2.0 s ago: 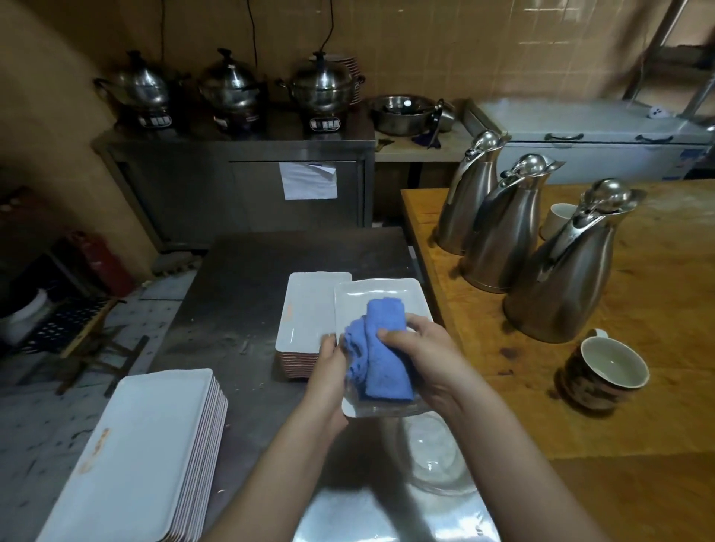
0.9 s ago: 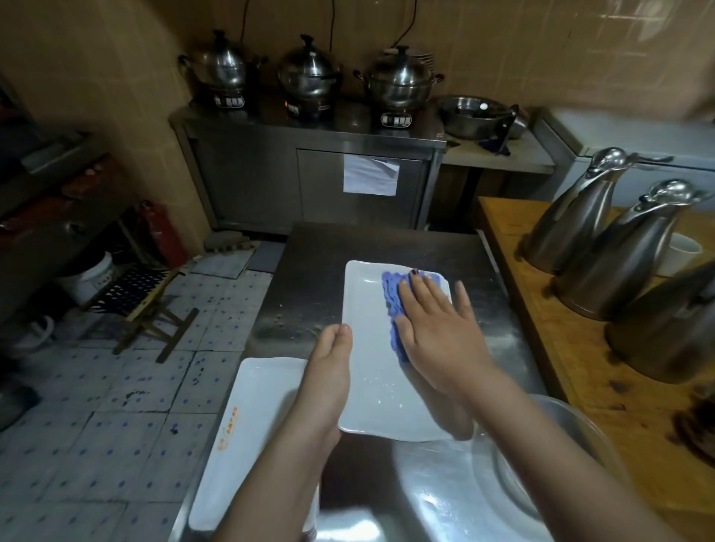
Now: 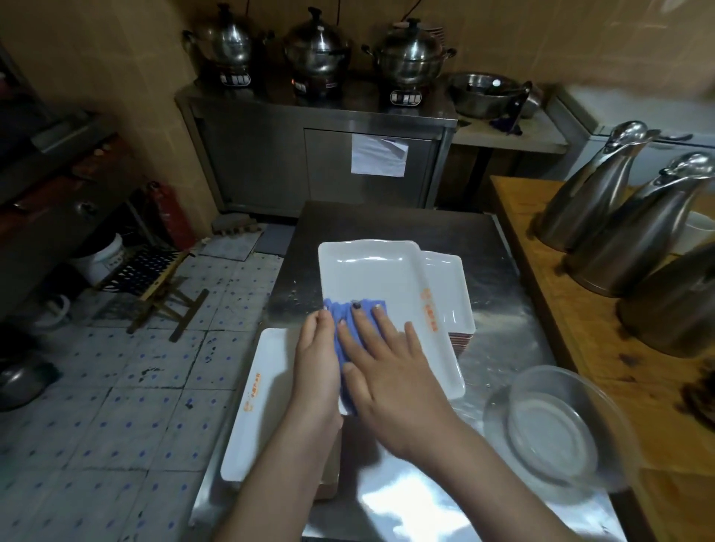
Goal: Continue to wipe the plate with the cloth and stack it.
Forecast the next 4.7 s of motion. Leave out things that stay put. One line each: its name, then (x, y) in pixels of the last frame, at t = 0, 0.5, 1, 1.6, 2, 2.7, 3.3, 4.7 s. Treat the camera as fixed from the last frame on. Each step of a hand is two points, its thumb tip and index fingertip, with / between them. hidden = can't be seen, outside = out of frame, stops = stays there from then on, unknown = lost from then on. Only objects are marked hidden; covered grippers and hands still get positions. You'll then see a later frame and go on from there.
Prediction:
blue cloth: (352, 335) (424, 295) (417, 310) (405, 356) (433, 359) (495, 382) (486, 414) (480, 325)
white rectangular plate: (385, 321) (410, 337) (407, 329) (390, 333) (404, 333) (433, 410) (415, 430) (419, 456)
left hand: (329, 310)/(351, 308) (350, 309)/(367, 312) (349, 299)/(366, 308) (338, 307)/(355, 313) (356, 307)/(374, 314) (396, 393)/(410, 395) (391, 414)/(399, 420) (405, 289)/(395, 294)
right hand: (346, 353)/(337, 305) (422, 300)/(426, 263) (419, 318)/(412, 283) (407, 349)/(398, 318) (432, 352)/(450, 311) (496, 359)/(506, 342) (482, 394)/(485, 374) (476, 309)/(482, 299)

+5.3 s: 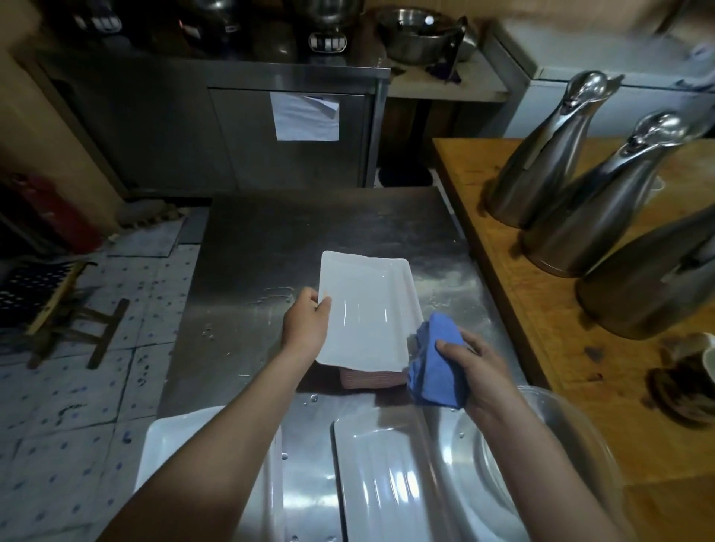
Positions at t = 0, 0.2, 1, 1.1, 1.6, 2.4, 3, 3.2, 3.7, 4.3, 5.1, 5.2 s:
blue cloth: (437, 362) (444, 363) (440, 435) (454, 439) (462, 427) (452, 349) (427, 443) (397, 400) (405, 499) (427, 455) (451, 375) (451, 414)
white rectangular plate: (364, 311) (348, 312) (468, 435) (494, 463) outside outside outside outside (506, 540) outside outside outside
left hand: (324, 295)/(320, 305) (309, 294)/(305, 302) (371, 368)/(369, 371) (389, 389)/(394, 390) (466, 431)/(474, 400) (389, 427)/(425, 437) (352, 434)/(394, 441) (386, 431)/(423, 431) (353, 431)/(394, 430) (340, 438)/(382, 445) (373, 449)/(412, 456) (357, 447)/(396, 455)
right hand: (431, 342)/(443, 328) (438, 343)/(453, 327) (437, 398)/(448, 364) (463, 412)/(466, 357) (460, 406)/(444, 335) (451, 348)/(444, 295) (433, 441)/(420, 373) (401, 391)/(386, 327) (396, 512)/(374, 431) (444, 470)/(424, 396) (458, 371)/(459, 323) (456, 412)/(451, 356)

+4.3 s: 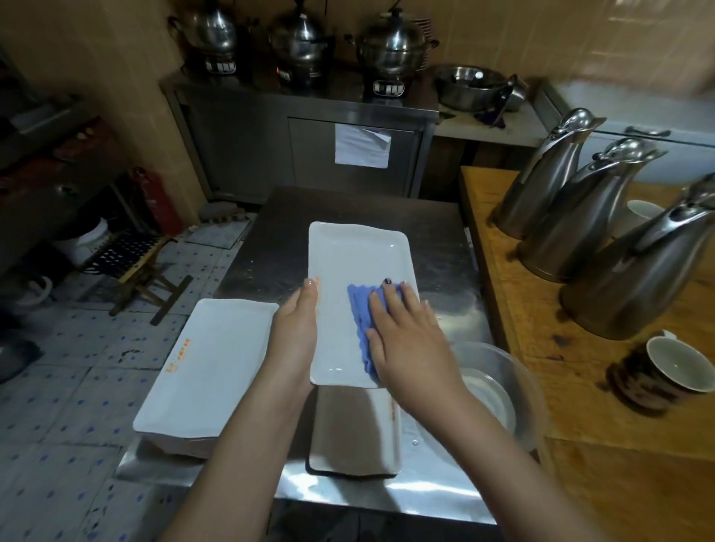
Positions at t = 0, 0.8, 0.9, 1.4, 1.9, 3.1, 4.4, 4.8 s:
blue cloth: (368, 318) (401, 286) (394, 307) (394, 331) (420, 312) (411, 377) (397, 310) (414, 314)
white rectangular plate: (363, 304) (386, 322) (375, 318) (373, 326) (374, 355) (358, 405) (358, 437) (358, 437)
white rectangular plate: (374, 266) (374, 266) (374, 266) (374, 266) (374, 266) (374, 266) (359, 222) (351, 211)
left hand: (309, 274)/(333, 284) (328, 289)/(352, 300) (319, 286)/(342, 298) (319, 295)/(344, 307) (320, 329)/(345, 338) (325, 388)/(324, 398) (354, 270)/(342, 269) (334, 252)/(328, 262)
right hand: (374, 323)/(375, 286) (403, 278)/(414, 254) (395, 300)/(402, 271) (394, 328)/(401, 299) (422, 307)/(434, 282) (403, 357)/(405, 358) (397, 295)/(396, 302) (416, 298)/(419, 305)

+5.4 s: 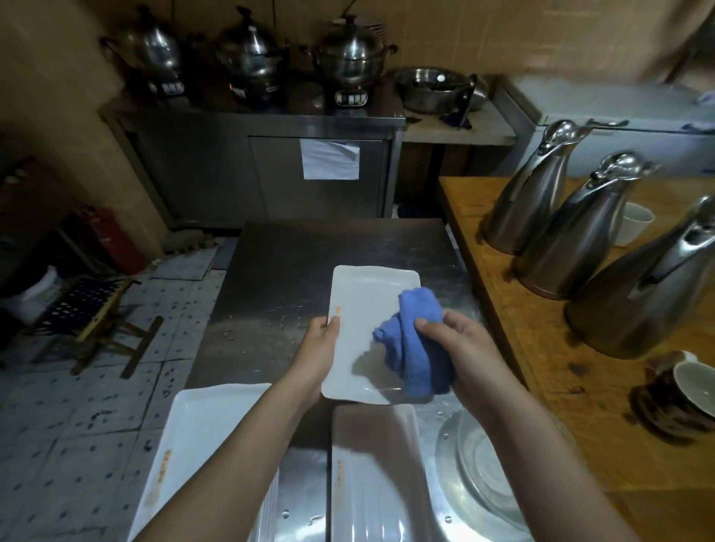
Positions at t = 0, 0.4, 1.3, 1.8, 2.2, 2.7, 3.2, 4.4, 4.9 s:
blue cloth: (414, 341) (397, 383) (446, 404) (450, 369) (383, 449) (428, 387) (372, 442) (428, 386) (439, 385)
white rectangular plate: (374, 333) (438, 399) outside outside outside outside outside outside outside
left hand: (335, 312)/(340, 319) (363, 331)/(385, 335) (392, 410)/(425, 422) (393, 419)/(426, 441) (349, 410)/(388, 427) (349, 432)/(387, 456) (338, 427)/(374, 437) (353, 416)/(391, 443) (377, 415)/(409, 441)
right hand: (412, 322)/(408, 323) (398, 364)/(398, 325) (457, 401)/(453, 347) (449, 365)/(445, 322) (377, 461)/(369, 394) (427, 389)/(425, 344) (374, 454)/(362, 393) (425, 396)/(425, 348) (442, 394)/(444, 346)

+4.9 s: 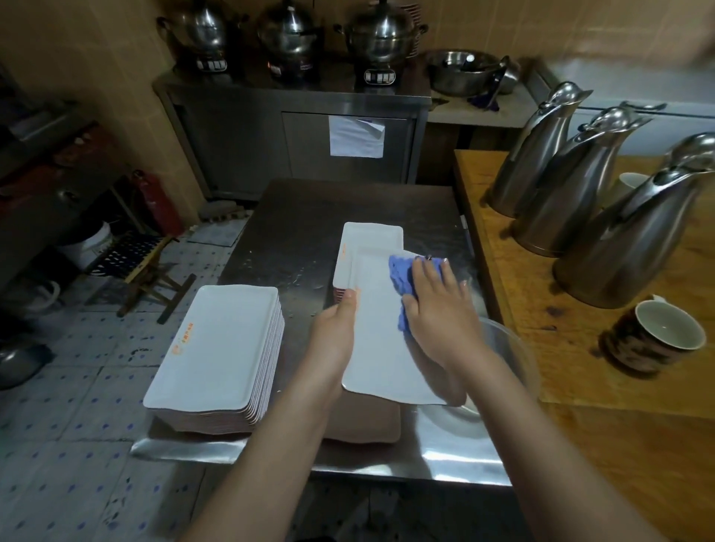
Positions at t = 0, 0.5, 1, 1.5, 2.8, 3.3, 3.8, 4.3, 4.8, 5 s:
blue cloth: (408, 284) (402, 300) (392, 309) (406, 318) (422, 350) (412, 354) (405, 313) (393, 276) (402, 284) (412, 282)
white rectangular plate: (403, 325) (389, 318) (371, 303) (384, 319) (360, 377) (359, 384) (367, 409) stops
white rectangular plate: (366, 239) (366, 239) (366, 239) (366, 239) (366, 239) (366, 239) (366, 239) (351, 207) (338, 198) (325, 190)
left hand: (349, 289)/(372, 309) (338, 282)/(363, 302) (322, 271)/(349, 291) (336, 286)/(361, 303) (329, 351)/(337, 372) (331, 366)/(328, 373) (329, 297)/(324, 306) (350, 254)/(340, 257) (331, 247)/(329, 252) (318, 242)/(318, 245)
right hand: (408, 288)/(416, 255) (400, 302)/(410, 272) (389, 311)/(392, 288) (414, 304)/(414, 284) (422, 334)/(421, 331) (409, 340)/(409, 336) (408, 295)/(410, 290) (400, 260)/(394, 264) (403, 269)/(404, 271) (414, 265)/(413, 267)

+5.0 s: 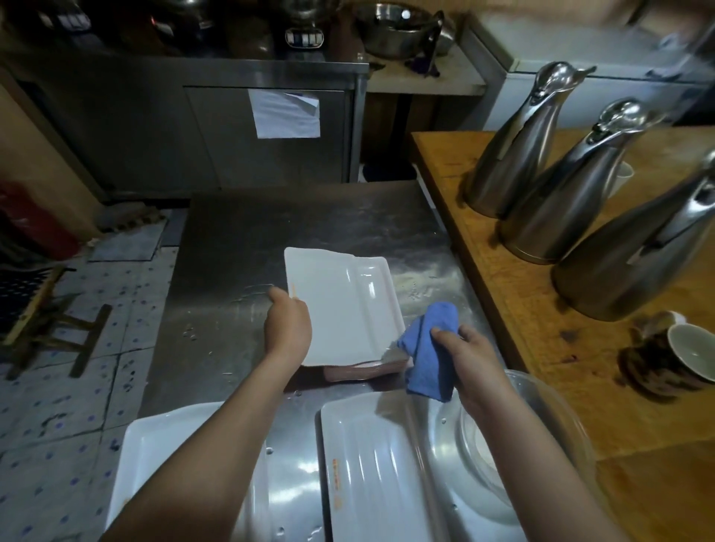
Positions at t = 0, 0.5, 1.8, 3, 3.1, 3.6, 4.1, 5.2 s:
blue cloth: (430, 351) (429, 359) (348, 501) (371, 461) (388, 410) (337, 478) (329, 482) (367, 407)
left hand: (288, 300)/(289, 302) (308, 327)/(320, 333) (283, 435)/(336, 448) (255, 405)/(299, 418) (268, 406)/(308, 420) (271, 406)/(313, 418) (264, 418)/(301, 413) (291, 432)/(327, 441)
right hand: (428, 328)/(427, 329) (430, 320)/(419, 317) (351, 502)/(320, 407) (376, 460)/(359, 387) (391, 405)/(381, 341) (327, 484)/(313, 397) (327, 496)/(319, 403) (368, 419)/(363, 360)

